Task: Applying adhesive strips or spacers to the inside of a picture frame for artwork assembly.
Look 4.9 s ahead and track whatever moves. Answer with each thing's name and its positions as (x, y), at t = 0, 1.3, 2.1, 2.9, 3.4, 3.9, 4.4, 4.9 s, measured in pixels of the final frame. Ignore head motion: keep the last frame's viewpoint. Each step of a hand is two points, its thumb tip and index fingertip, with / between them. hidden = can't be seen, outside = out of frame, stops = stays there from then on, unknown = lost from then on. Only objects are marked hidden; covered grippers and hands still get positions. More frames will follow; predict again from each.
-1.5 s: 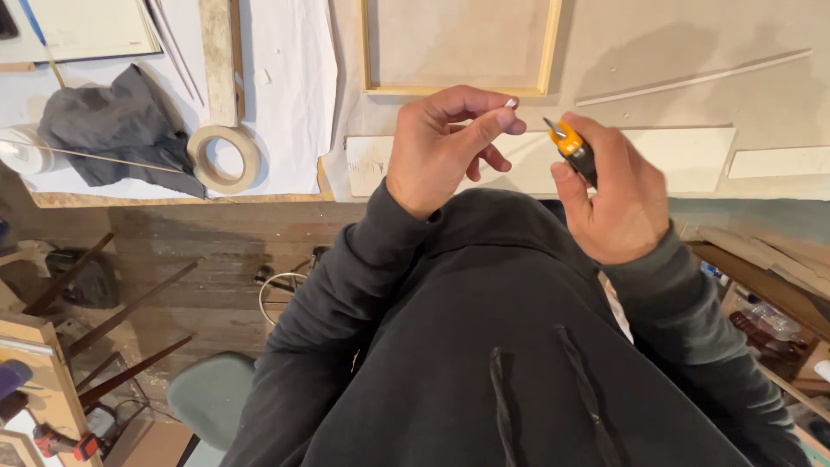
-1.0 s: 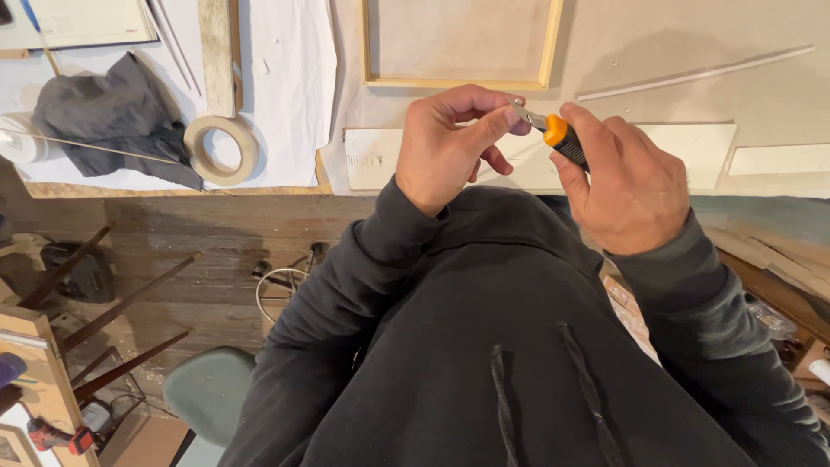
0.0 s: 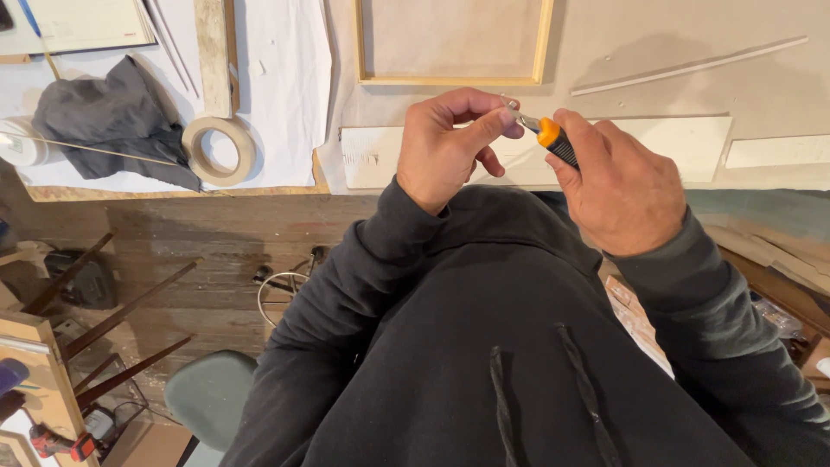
orange and black utility knife: (555, 139) (557, 147) (571, 158) (584, 143) (594, 170) (550, 171) stops
short white spacer strip: (511, 108) (520, 118) (472, 93) (541, 159) (534, 164) (440, 121) stops
left hand: (505, 111)/(513, 108) (511, 120)/(520, 118) (384, 16)/outside (541, 172)/(552, 139) (529, 170)/(536, 153) (529, 169)/(540, 156) stops
right hand: (547, 161)/(560, 114) (548, 165)/(565, 118) (533, 176)/(541, 170) (553, 165)/(560, 159) (578, 166)/(582, 144) (552, 174)/(561, 170) stops

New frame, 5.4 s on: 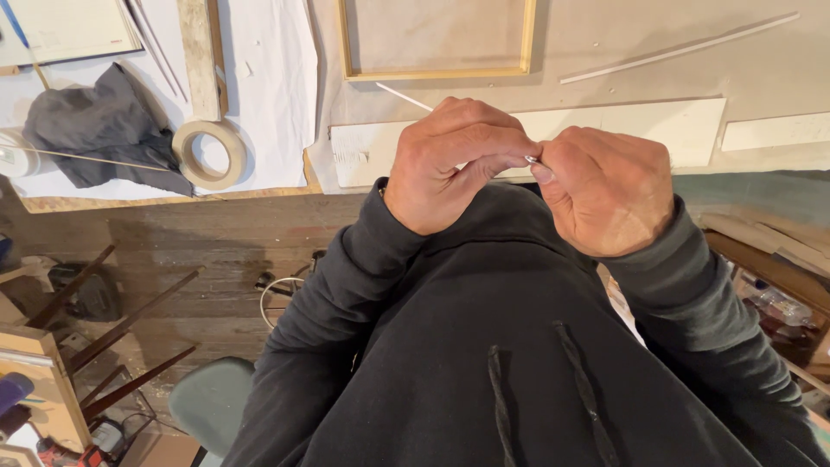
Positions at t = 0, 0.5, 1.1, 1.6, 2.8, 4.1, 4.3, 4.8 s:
orange and black utility knife: (536, 161) (553, 174) (556, 122) (552, 124) (550, 129) (641, 41) (648, 14) (665, 24)
short white spacer strip: (425, 106) (504, 101) (505, 93) (503, 92) (502, 99) (544, 79) (540, 82) (508, 119)
left hand: (521, 161)/(529, 146) (495, 113)/(498, 109) (496, 99)/(500, 101) (495, 98)/(498, 101) (494, 102)/(499, 102) (533, 84)/(546, 68) (533, 84)/(529, 72) (481, 129)/(479, 120)
right hand: (536, 163)/(552, 162) (542, 187)/(536, 172) (547, 142)/(566, 92) (544, 144)/(563, 96) (542, 147)/(558, 101) (629, 72)/(662, 34) (634, 49)/(661, 12) (548, 118)/(551, 121)

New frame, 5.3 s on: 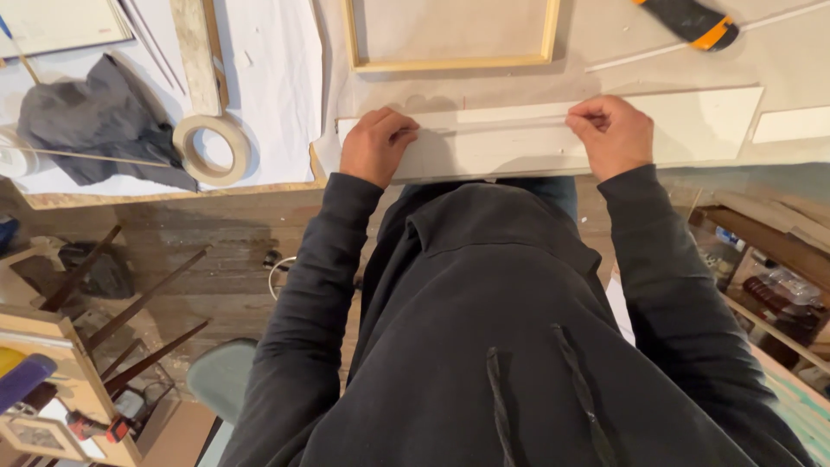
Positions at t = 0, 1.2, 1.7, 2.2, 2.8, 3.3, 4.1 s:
short white spacer strip: (493, 123) (510, 128) (550, 121) stops
thin white adhesive tape roll: hidden hidden hidden (648, 169) (611, 125) (555, 133) (593, 123)
left hand: (414, 136)/(411, 130) (440, 140)/(435, 135) (539, 131)/(544, 118) (639, 183)/(643, 152) (573, 139)/(575, 101) (561, 143)/(570, 115) (588, 132)/(590, 102)
right hand: (569, 120)/(575, 115) (763, 41)/(767, 27) outside (660, 181)/(642, 162) (624, 134)/(622, 113) (571, 146)/(571, 118) (649, 123)/(692, 78)

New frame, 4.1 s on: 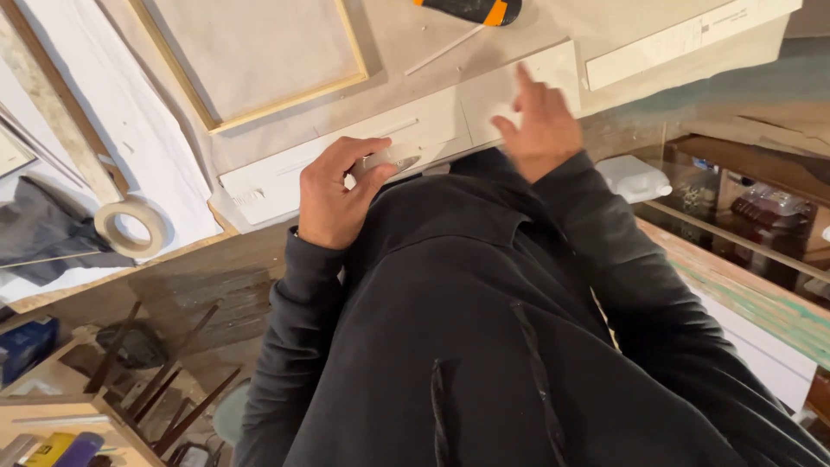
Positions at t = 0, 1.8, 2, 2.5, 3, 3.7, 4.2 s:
orange and black utility knife: (467, 8) (508, 37) (563, 102) (562, 152) (561, 145) (596, 92) (532, 73)
short white spacer strip: (396, 127) hidden hidden hidden hidden (386, 166) (382, 180)
thin white adhesive tape roll: (385, 163) (397, 98) (433, 38) (469, 20) stops
left hand: (393, 169)/(384, 143) (410, 134)/(408, 89) (440, 67)/(450, 31) (520, 105)/(545, 76) (530, 106)/(552, 75) (320, 189)/(313, 175) (313, 192)/(309, 190)
right hand: (491, 125)/(509, 77) (485, 31)/(508, 48) (572, 106)/(557, 116) (553, 167)/(549, 164) (552, 155)/(547, 157) (586, 113)/(607, 93) (524, 116)/(541, 89)

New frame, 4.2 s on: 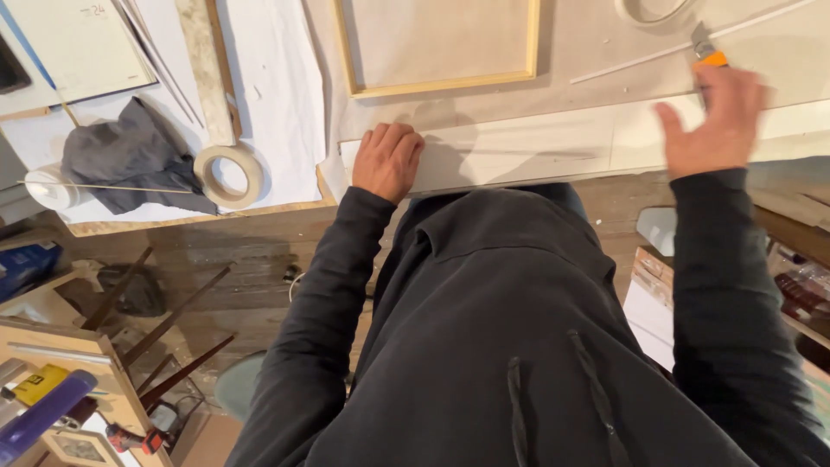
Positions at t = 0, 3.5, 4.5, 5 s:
orange and black utility knife: (709, 67) hidden hidden (742, 123)

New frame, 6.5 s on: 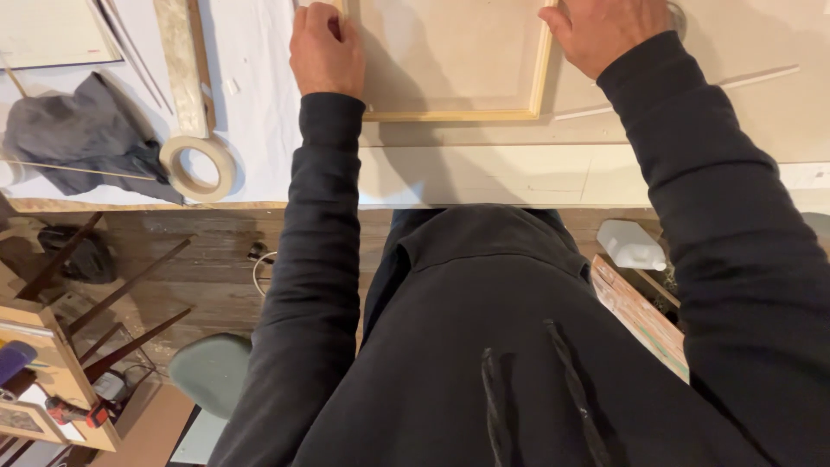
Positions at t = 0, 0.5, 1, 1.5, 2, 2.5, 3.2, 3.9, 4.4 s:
orange and black utility knife: (686, 148) (686, 148) (686, 148) (686, 148) (686, 148) (686, 148) (660, 112) (515, 166) (499, 152)
long white spacer strip: (733, 82) (684, 102) (676, 82) (502, 103) (444, 106) (453, 96) (499, 92) (497, 101) (494, 101)
light wooden picture frame: (447, 42) (447, 44) (438, 47) (432, 58) (424, 50) (409, 30) stops
left hand: (347, 21)/(338, 28) (341, 66)/(333, 66) (326, 77)/(329, 70) (334, 79)/(315, 64) (324, 72)/(310, 57) (340, 51)/(332, 44) (489, 96)/(492, 90) stops
right hand: (558, 15)/(579, 8) (718, 104)/(717, 95) (757, 109)/(756, 107) (551, 102)/(551, 112) (475, 106)/(474, 109) (602, 105)/(601, 93) (652, 133)/(673, 106) (510, 156)/(520, 148) (490, 149)/(510, 143)

